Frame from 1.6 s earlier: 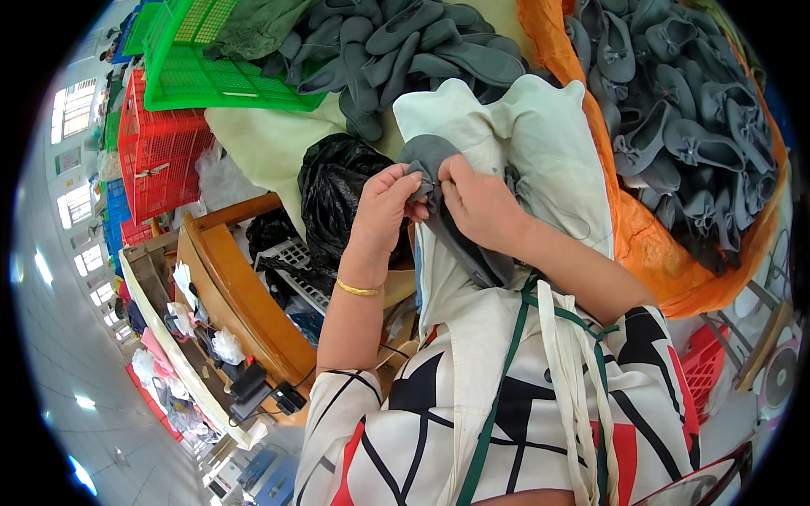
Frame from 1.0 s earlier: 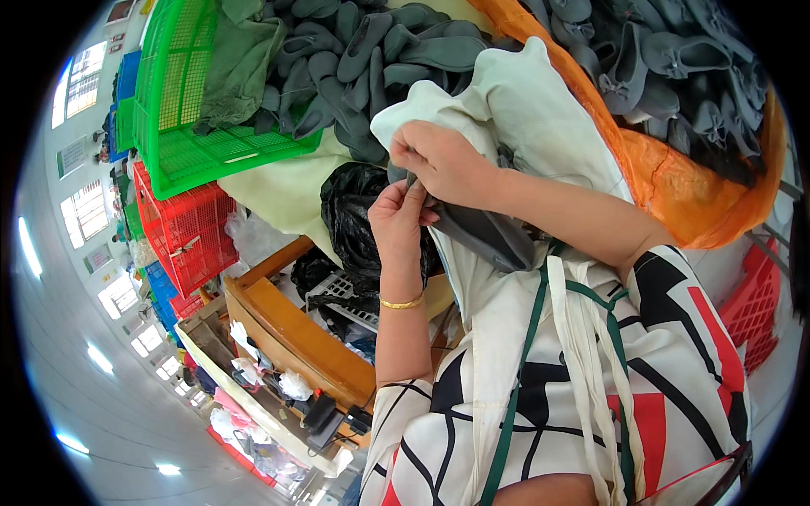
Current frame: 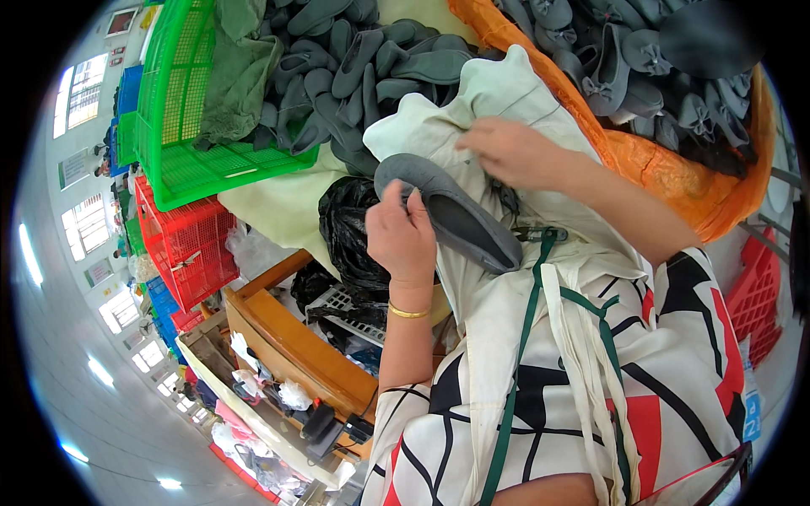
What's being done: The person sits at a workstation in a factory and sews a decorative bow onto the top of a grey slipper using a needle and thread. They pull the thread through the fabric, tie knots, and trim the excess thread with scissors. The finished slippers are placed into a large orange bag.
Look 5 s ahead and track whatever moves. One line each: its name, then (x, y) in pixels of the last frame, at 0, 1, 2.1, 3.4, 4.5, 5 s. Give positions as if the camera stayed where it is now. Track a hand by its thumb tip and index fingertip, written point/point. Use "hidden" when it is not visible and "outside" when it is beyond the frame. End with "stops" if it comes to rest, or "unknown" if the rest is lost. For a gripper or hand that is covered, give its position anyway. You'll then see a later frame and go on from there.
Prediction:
grey slipper with bow: (451, 213) (445, 215) (501, 258) stops
needle and thread: (461, 142) (418, 150) (600, 221) (563, 182) (765, 168) (553, 204)
left hand: (413, 194)/(399, 185) (416, 188)/(407, 162) (520, 220)/(513, 230) (493, 219)/(494, 226) (509, 218)/(505, 208) (503, 218)/(496, 218)
right hand: (483, 155)/(470, 143) (437, 129)/(454, 159) (608, 227)/(608, 216) (576, 165)/(575, 164) (777, 160)/(775, 164) (561, 214)/(562, 203)

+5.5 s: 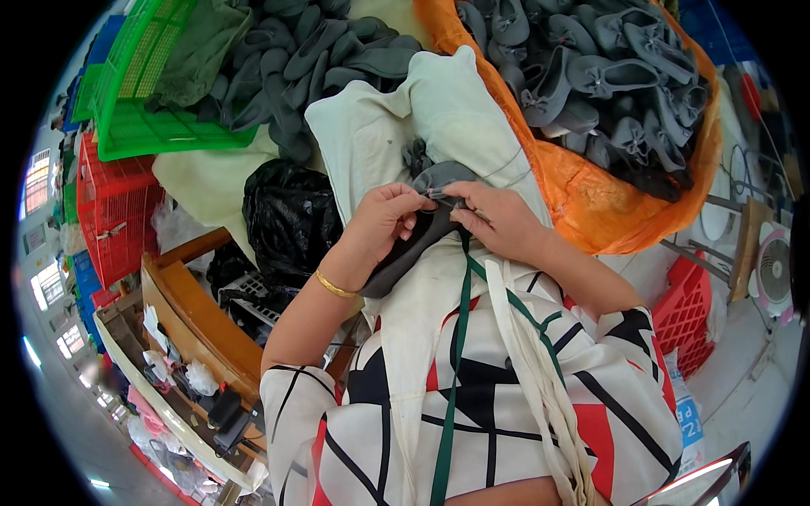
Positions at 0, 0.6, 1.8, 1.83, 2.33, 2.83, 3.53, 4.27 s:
grey slipper with bow: (420, 230) (418, 231) (420, 228) (418, 228) (430, 209) (425, 224) (413, 227) (415, 229)
needle and thread: (442, 194) hidden hidden hidden (449, 179) (651, 155) (711, 154) (676, 120)
left hand: (425, 196)/(423, 203) (419, 195)/(414, 200) (421, 195)/(422, 200) (419, 192)/(421, 197) (434, 214)/(432, 207) (430, 203)/(428, 201) (428, 188)/(417, 190) (431, 183)/(426, 187)
right hand: (458, 218)/(458, 210) (446, 197)/(447, 194) (447, 194)/(447, 190) (447, 194)/(446, 190) (467, 169)/(461, 172) (679, 159)/(677, 167) (746, 169)/(743, 160) (705, 129)/(701, 125)

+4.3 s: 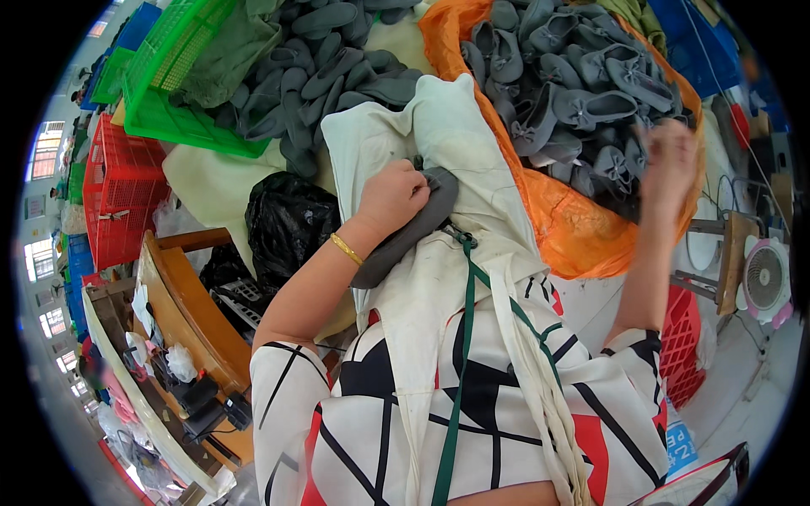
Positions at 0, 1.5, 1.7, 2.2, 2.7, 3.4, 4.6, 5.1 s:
grey slipper with bow: (409, 229) (412, 230) (412, 229) (409, 229) (407, 225) (415, 225) (370, 211) (369, 213)
small scissors: (458, 235) (454, 200) (452, 195) (444, 196) (452, 222) stops
left hand: (426, 189)/(421, 192) (422, 184)/(424, 189) (422, 185)/(424, 189) (423, 185)/(424, 189) (420, 184)/(426, 186) (416, 214)/(417, 219) (410, 235)/(403, 230) (413, 223)/(402, 231)
right hand: (670, 132)/(666, 130) (446, 204)/(459, 196) (446, 200)/(456, 192) (441, 198)/(455, 192) (456, 207)/(459, 195) (632, 178)/(631, 179) (406, 202)/(413, 196) (411, 197)/(418, 193)

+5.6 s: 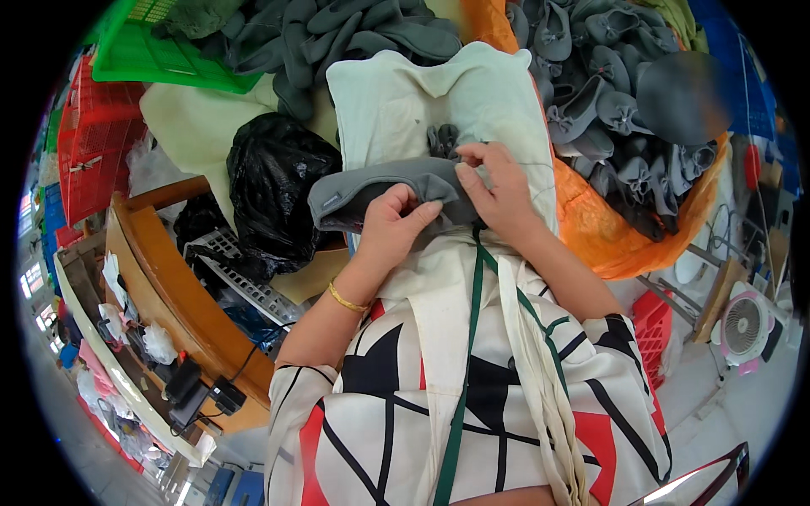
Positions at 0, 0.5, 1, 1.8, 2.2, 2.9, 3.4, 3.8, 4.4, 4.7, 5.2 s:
grey slipper with bow: (395, 190) (405, 194) (419, 181) (577, 54) hidden hidden hidden hidden hidden hidden hidden
grey fabric bow: hidden hidden hidden hidden hidden (449, 133) (440, 146) (434, 146) (436, 178) (439, 190) (439, 195)
needle and thread: hidden hidden hidden hidden hidden (508, 145) (483, 137) (459, 130) (452, 170) (453, 183) (454, 187)
left hand: (435, 205)/(426, 210) (402, 200)/(409, 198) (437, 200)/(440, 197) (405, 136)/(403, 116) (399, 149)/(401, 131) (443, 140)/(435, 127) (428, 137)/(428, 139) (438, 152)/(440, 146) (426, 180)/(429, 158) (431, 193)/(434, 168) (435, 197)/(435, 172)
right hand: (461, 172)/(464, 157) (464, 184)/(467, 165) (468, 205)/(477, 200) (623, 103)/(598, 108) (710, 101)/(699, 98) (507, 153)/(508, 146) (459, 147)/(463, 137) (456, 138)/(461, 141) (475, 177)/(466, 172) (479, 190)/(465, 186) (479, 193)/(463, 189)

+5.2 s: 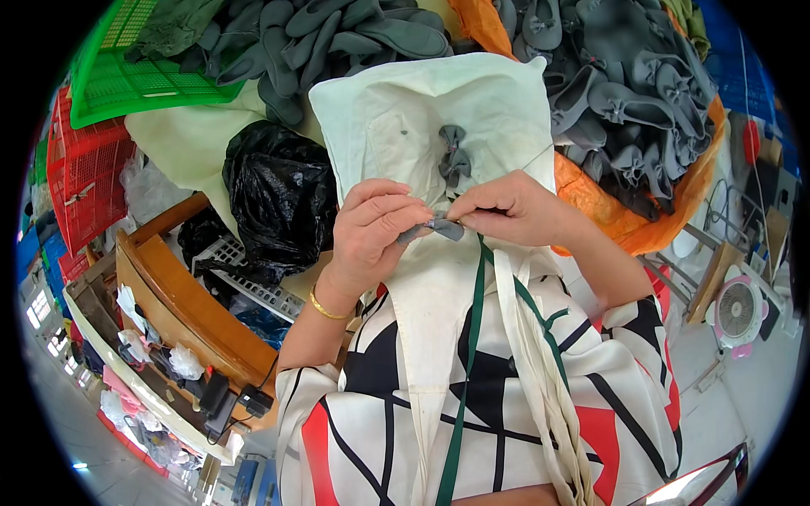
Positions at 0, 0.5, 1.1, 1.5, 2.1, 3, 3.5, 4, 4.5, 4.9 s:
grey fabric bow: (432, 228) (434, 238) (435, 238) (435, 240) (430, 239) (422, 192) (411, 180) (464, 149) (477, 84) (478, 85)
plain grey slipper: hidden hidden hidden hidden hidden hidden hidden hidden (357, 74) (365, 57)
needle and thread: (445, 218) (443, 226) (444, 227) (444, 229) (442, 232) (511, 172) (651, 134) (482, 138) hidden hidden
left hand: (429, 228)/(427, 210) (434, 243)/(434, 226) (439, 242)/(438, 227) (438, 244)/(438, 230) (442, 243)/(442, 227) (411, 199)/(410, 187) (409, 188)/(405, 176) (454, 160)/(457, 150) (348, 57)/(350, 59) (355, 37)/(353, 43)
right hand: (468, 222)/(454, 219) (457, 232)/(451, 230) (461, 232)/(452, 234) (463, 233)/(448, 234) (447, 225)/(432, 199) (526, 159)/(522, 174) (671, 133)/(676, 132) (485, 149)/(481, 146) (488, 98)/(493, 88) (489, 96)/(493, 85)

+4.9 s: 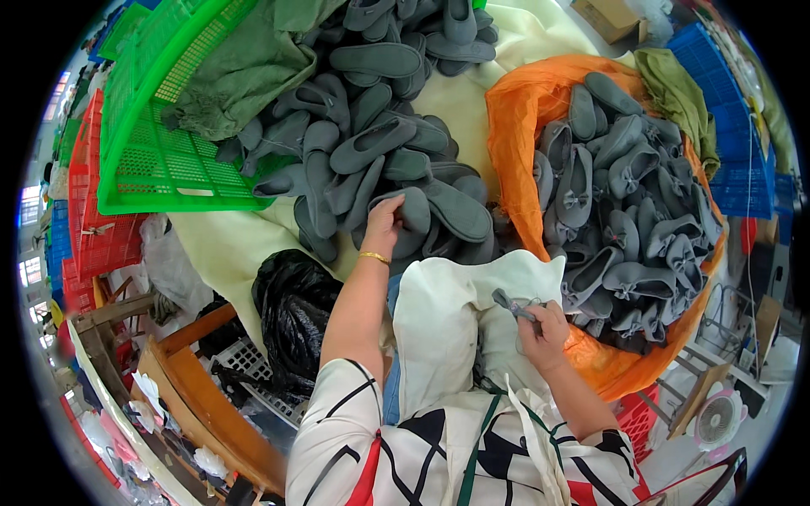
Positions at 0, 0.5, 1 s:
grey fabric bow: (515, 307) (472, 344) (464, 338)
plain grey slipper: (408, 221) (420, 269) (430, 369)
left hand: (400, 197)/(397, 203) (438, 278)/(423, 284) (433, 380)/(436, 387)
right hand: (522, 317)/(528, 312) (479, 349)/(486, 344) (473, 358)/(476, 347)

